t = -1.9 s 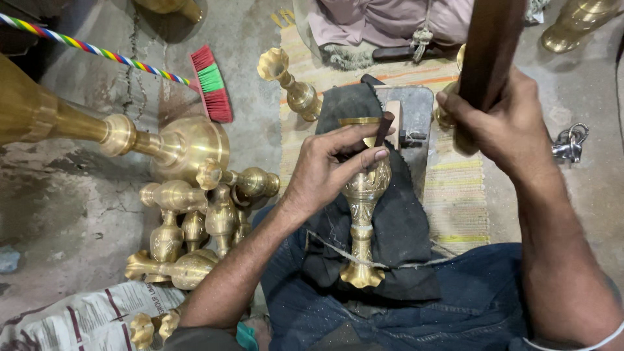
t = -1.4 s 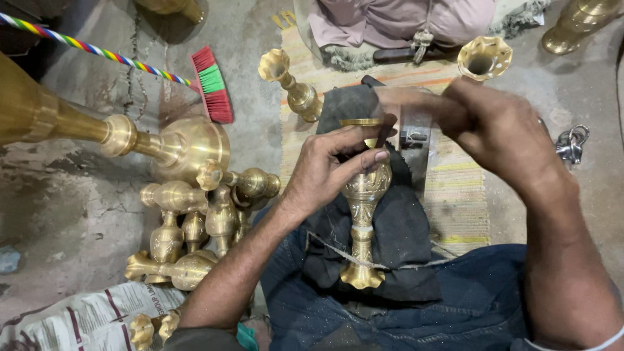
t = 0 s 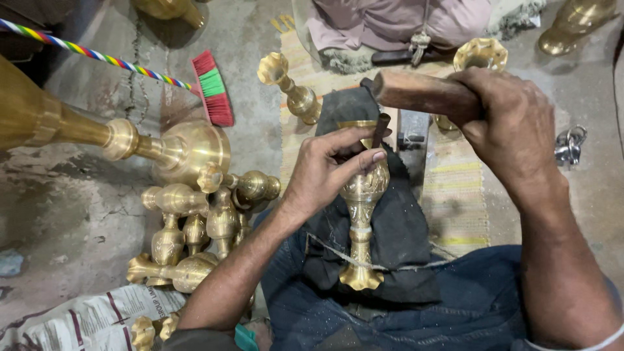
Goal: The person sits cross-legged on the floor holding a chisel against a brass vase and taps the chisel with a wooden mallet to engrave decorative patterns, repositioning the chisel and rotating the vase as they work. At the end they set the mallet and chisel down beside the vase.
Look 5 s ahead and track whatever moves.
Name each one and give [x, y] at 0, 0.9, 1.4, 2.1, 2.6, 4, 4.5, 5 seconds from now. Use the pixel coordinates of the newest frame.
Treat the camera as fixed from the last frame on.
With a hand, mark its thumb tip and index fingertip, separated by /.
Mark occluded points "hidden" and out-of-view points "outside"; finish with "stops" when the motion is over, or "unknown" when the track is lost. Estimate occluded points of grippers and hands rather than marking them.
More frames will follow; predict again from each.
wooden mallet stick: [447, 98] [462, 85] [458, 93] [445, 96] [479, 71] [476, 77] [443, 110] [499, 58]
right hand: [452, 108]/[460, 85] [433, 112]/[447, 89] [437, 123]/[444, 97] [441, 114]/[450, 92] [443, 109]/[451, 105] [444, 105]/[456, 104] [444, 124]/[442, 114] [451, 91]/[466, 88]

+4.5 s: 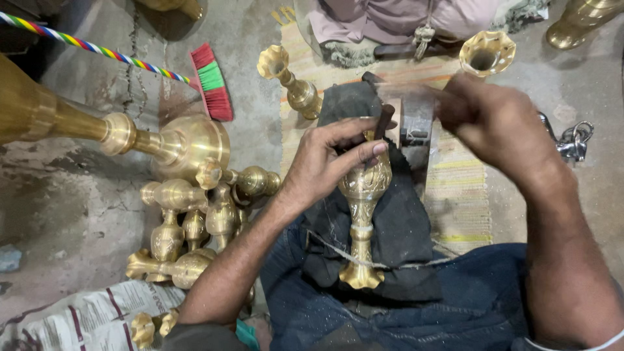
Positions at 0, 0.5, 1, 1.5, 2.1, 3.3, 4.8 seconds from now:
wooden mallet stick: [447, 105] [505, 52] [468, 88] [448, 103] [409, 113] [439, 81] [455, 68]
small dark metal chisel: [381, 126] [378, 125] [383, 126] [383, 125] [301, 120] [369, 145] [373, 141]
left hand: [379, 150]/[382, 126] [378, 149]/[381, 122] [379, 151]/[382, 126] [382, 147]/[382, 125] [311, 128]/[304, 106] [377, 160]/[365, 138] [380, 161]/[369, 134]
right hand: [447, 119]/[446, 109] [456, 85]/[471, 83] [453, 107]/[464, 90] [451, 122]/[461, 104] [388, 172]/[397, 96] [434, 89]/[429, 54] [445, 89]/[455, 67]

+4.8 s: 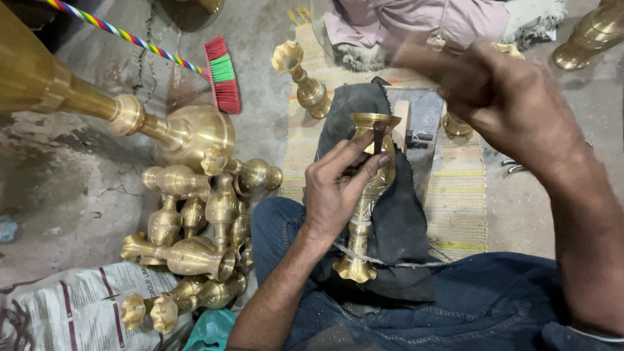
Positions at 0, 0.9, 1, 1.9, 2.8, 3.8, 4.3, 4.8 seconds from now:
wooden mallet stick: [463, 78] [441, 95] [442, 95] [446, 99] [442, 91] [440, 97] [443, 95] [448, 69]
right hand: [452, 98]/[463, 78] [440, 109]/[443, 84] [437, 108]/[439, 72] [449, 112]/[443, 69] [437, 100]/[445, 83] [445, 106]/[443, 73] [444, 98]/[445, 84] [425, 102]/[434, 69]

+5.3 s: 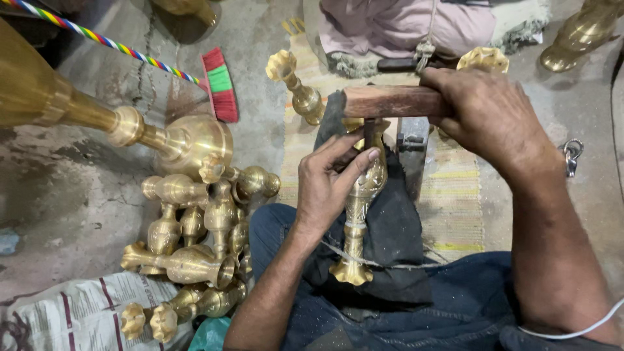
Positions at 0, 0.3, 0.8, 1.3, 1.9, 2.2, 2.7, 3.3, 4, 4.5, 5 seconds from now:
wooden mallet stick: [431, 102] [444, 84] [432, 100] [435, 99] [429, 102] [433, 90] [431, 98] [442, 77] [448, 65] [430, 100] [440, 74]
right hand: [434, 114]/[428, 78] [443, 95]/[442, 70] [442, 111]/[437, 91] [429, 106]/[431, 81] [439, 111]/[434, 90] [432, 99]/[438, 80] [435, 112]/[427, 72] [433, 104]/[439, 83] [443, 59]/[453, 49] [440, 102]/[439, 83] [429, 104]/[438, 85]

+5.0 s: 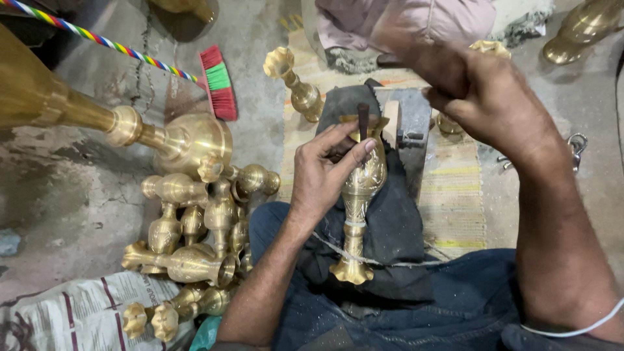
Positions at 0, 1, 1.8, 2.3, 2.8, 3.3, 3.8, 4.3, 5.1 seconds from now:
wooden mallet stick: [441, 68] [437, 79] [444, 74] [422, 90] [402, 130] [416, 121] [415, 117] [446, 100] [459, 84]
small dark metal chisel: [363, 126] [362, 125] [362, 124] [280, 131] [301, 186] [336, 168] [355, 136] [394, 145] [394, 148]
engraved brass vase: [359, 196] [359, 196] [359, 196] [359, 196] [365, 191] [371, 187] stops
left hand: [369, 148]/[363, 121] [368, 146]/[360, 122] [368, 144]/[362, 119] [293, 141]/[285, 122] [307, 188]/[303, 173] [346, 174]/[340, 152] [369, 149]/[355, 118] [388, 170]/[392, 139] [389, 170]/[394, 139]
right hand: [430, 100]/[438, 79] [439, 99]/[442, 63] [447, 92]/[449, 59] [410, 124]/[430, 85] [383, 181]/[403, 109] [400, 171]/[410, 99] [398, 165]/[401, 96] [428, 130]/[449, 98] [445, 98]/[460, 74]

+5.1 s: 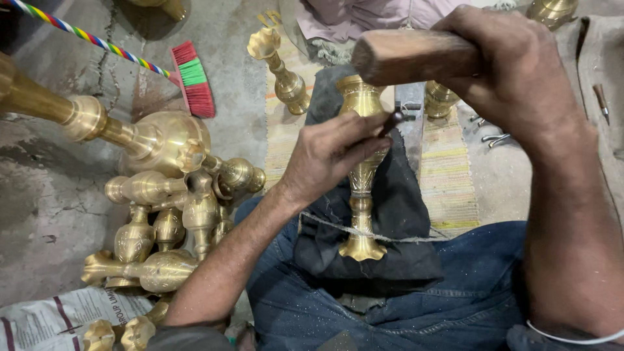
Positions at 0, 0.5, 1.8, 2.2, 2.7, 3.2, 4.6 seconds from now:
wooden mallet stick: [449, 57] [471, 83] [491, 68] [471, 79] [500, 58] [475, 76] [457, 93]
right hand: [435, 73]/[450, 45] [473, 71]/[486, 60] [469, 89]/[489, 63] [471, 84]/[488, 63] [457, 81]/[479, 46] [464, 88]/[483, 80] [464, 100]/[473, 61]

